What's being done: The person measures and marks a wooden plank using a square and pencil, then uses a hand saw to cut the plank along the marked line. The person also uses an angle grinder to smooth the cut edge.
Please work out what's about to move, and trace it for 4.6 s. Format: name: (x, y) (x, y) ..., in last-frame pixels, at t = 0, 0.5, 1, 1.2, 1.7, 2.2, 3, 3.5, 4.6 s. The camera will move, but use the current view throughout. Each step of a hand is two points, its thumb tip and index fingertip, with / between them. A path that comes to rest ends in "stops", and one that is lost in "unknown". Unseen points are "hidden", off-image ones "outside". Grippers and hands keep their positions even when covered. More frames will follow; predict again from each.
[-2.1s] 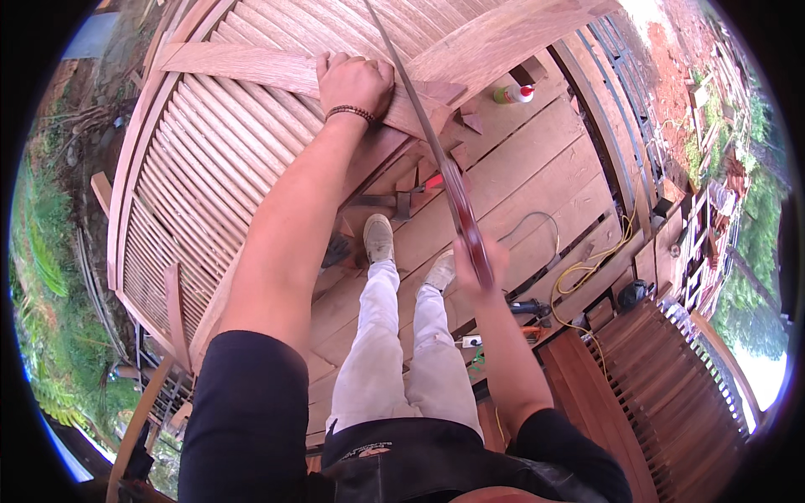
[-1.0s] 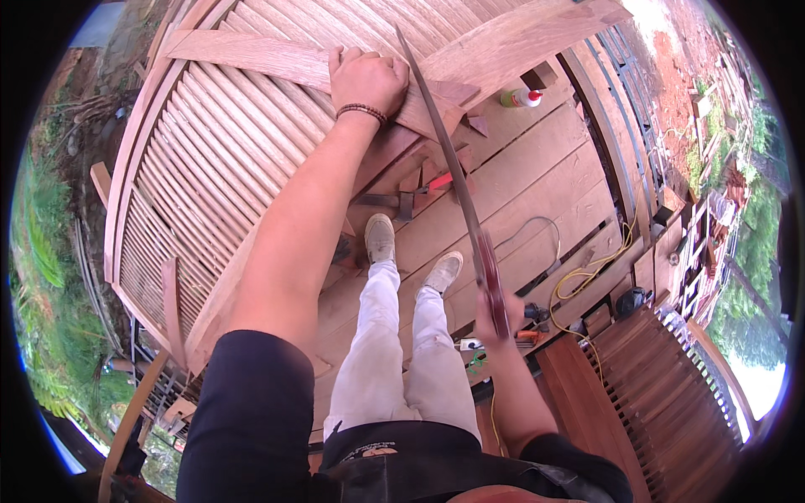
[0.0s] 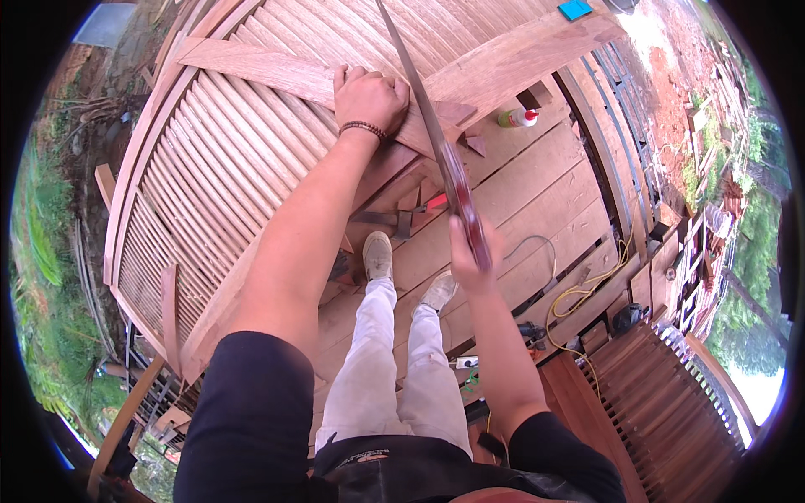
hand saw with dark red handle: (439, 141) (436, 148) (442, 181) (457, 223) (444, 175) (441, 153) (445, 179) (442, 154) (464, 274)
left hand: (395, 78)/(386, 92) (392, 78)/(381, 93) (390, 80)/(378, 96) (393, 85)/(384, 98) (398, 78)/(385, 90) (393, 77)/(384, 89) (398, 79)/(388, 90) (394, 76)/(385, 88) (378, 79)/(364, 91)
right hand: (454, 244)/(458, 252) (450, 250)/(455, 254) (461, 281)/(463, 281) (472, 308)/(474, 305) (461, 270)/(465, 276) (454, 256)/(457, 260) (460, 273)/(462, 273) (458, 259)/(460, 261) (463, 313)/(467, 315)

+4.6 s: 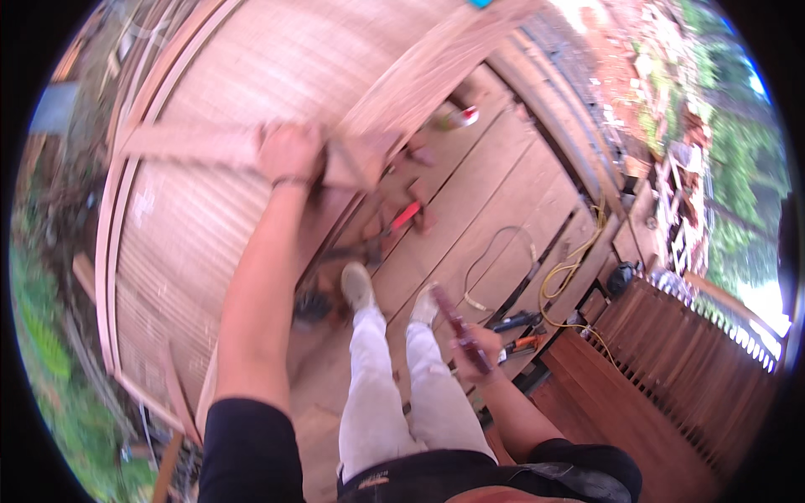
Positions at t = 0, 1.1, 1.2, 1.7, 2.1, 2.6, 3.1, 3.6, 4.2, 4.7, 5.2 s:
hand saw with dark red handle: (438, 292) (411, 259) (418, 264) (421, 251) (422, 243) (398, 199) (385, 183) (430, 198) (485, 264) (496, 263) (465, 286)
wooden plank with angled ends: (249, 148) (233, 150) (234, 148) (237, 145) (237, 141) (240, 140) (233, 136) (239, 139) (240, 211) (281, 227) (258, 238)
left hand: (312, 122)/(303, 136) (302, 121)/(297, 137) (305, 120)/(299, 137) (308, 115)/(305, 130) (316, 116)/(312, 132) (316, 115)/(312, 133) (310, 109)/(306, 127) (313, 114)/(309, 129) (249, 203)/(208, 213) (285, 255)/(252, 211) (277, 261)/(245, 225)
right hand: (445, 330)/(450, 331) (438, 322)/(442, 318) (446, 331)/(448, 324) (457, 329)/(459, 330) (455, 328)/(455, 324) (441, 298)/(445, 299) (428, 281)/(432, 281) (463, 300)/(468, 299) (496, 354)/(495, 357) (491, 358)/(491, 359) (467, 377)/(468, 379)

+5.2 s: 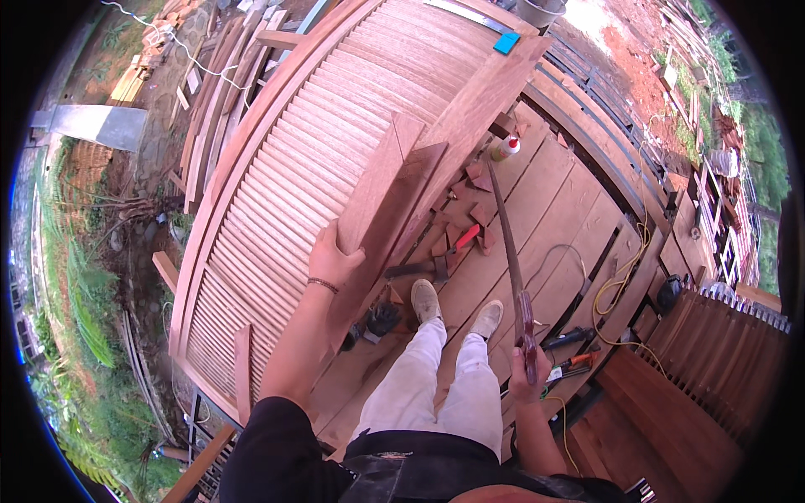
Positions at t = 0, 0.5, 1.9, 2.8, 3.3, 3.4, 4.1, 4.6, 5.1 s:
hand saw with dark red handle: (514, 270) (507, 264) (475, 184) (472, 182) (471, 194) (481, 234) (470, 167) (470, 191) (477, 223)
wooden plank with angled ends: (348, 234) (380, 240) (398, 217) (399, 220) (399, 219) (401, 221) (405, 217) (401, 219) (399, 222)
left hand: (364, 252)/(338, 224) (401, 248)/(370, 222) (437, 196)/(405, 178) (437, 195)/(403, 179) (437, 197)/(402, 180) (437, 198)/(401, 181) (439, 195)/(404, 178) (436, 199)/(400, 183) (434, 198)/(398, 183)
right hand: (518, 350)/(519, 353) (509, 346)/(510, 351) (484, 255)/(486, 261) (480, 257)/(484, 268) (480, 263)/(484, 273) (486, 297)/(490, 307) (477, 236)/(481, 246) (478, 257)/(483, 263) (487, 286)/(491, 294)

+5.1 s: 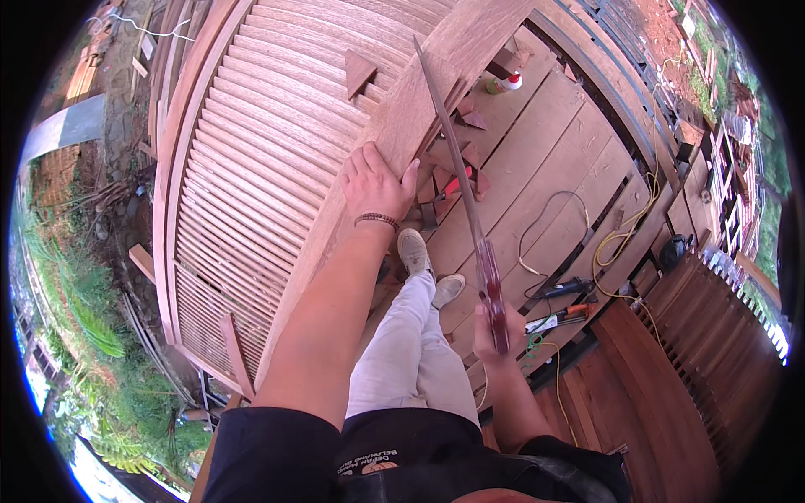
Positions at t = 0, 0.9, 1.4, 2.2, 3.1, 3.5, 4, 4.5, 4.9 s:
hand saw with dark red handle: (469, 201) (474, 206) (473, 196) (472, 198) (467, 204) (432, 102) (449, 100) (444, 87) (439, 94)
wooden plank with angled ends: (372, 192) (372, 187) (372, 190) (373, 190) (371, 195) (370, 186) (384, 158) (387, 158) (378, 165)
left hand: (415, 160)/(369, 143) (412, 159)/(365, 144) (413, 155)/(365, 138) (413, 159)/(366, 143) (411, 159)/(363, 146) (412, 152)/(365, 135) (423, 113)/(389, 111) (427, 114)/(392, 115) (415, 115)/(382, 118)
right hand: (477, 284)/(482, 292) (482, 294)/(486, 298) (481, 280)/(485, 288) (481, 283)/(485, 286) (478, 281)/(481, 286) (450, 181)/(456, 191) (458, 187)/(464, 200) (455, 187)/(462, 195) (449, 213)/(455, 209)

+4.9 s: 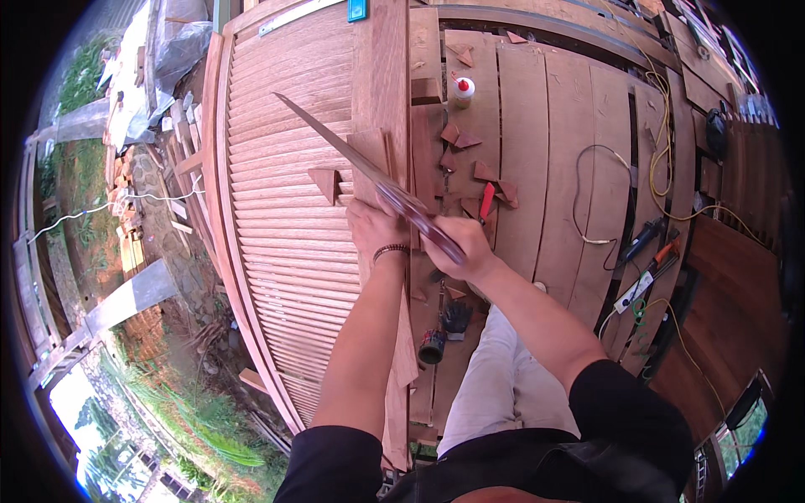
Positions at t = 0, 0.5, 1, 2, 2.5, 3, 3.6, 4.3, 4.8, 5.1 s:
hand saw with dark red handle: (371, 172) (362, 170) (384, 194) (441, 250) (431, 234) (405, 207) (364, 173) (393, 198) (361, 168) (433, 238)
right hand: (443, 255)/(445, 250) (426, 247)/(429, 240) (446, 265)/(447, 258) (494, 311)/(496, 309) (487, 297)/(489, 293) (469, 274)/(467, 269) (429, 247)/(428, 239) (460, 271)/(459, 265) (425, 242)/(430, 237) (483, 292)/(481, 285)

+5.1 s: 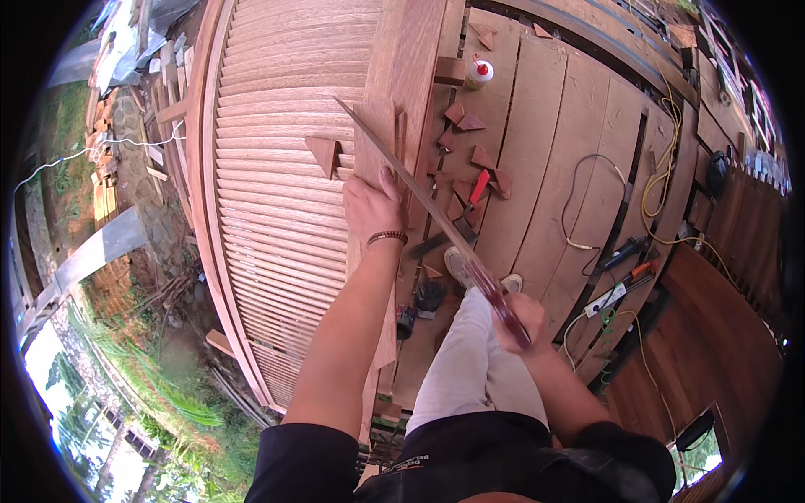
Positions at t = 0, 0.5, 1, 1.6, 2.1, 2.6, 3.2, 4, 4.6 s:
hand saw with dark red handle: (443, 223) (413, 176) (384, 137) (407, 178) (436, 218) (447, 231) (379, 137) (419, 189) (410, 175)
right hand: (483, 288)/(483, 281) (466, 268)/(468, 264) (440, 234)/(443, 226) (459, 263)/(464, 258) (484, 292)/(485, 286) (489, 301)/(491, 297) (439, 234)/(442, 229) (488, 303)/(488, 299) (457, 257)/(459, 252)

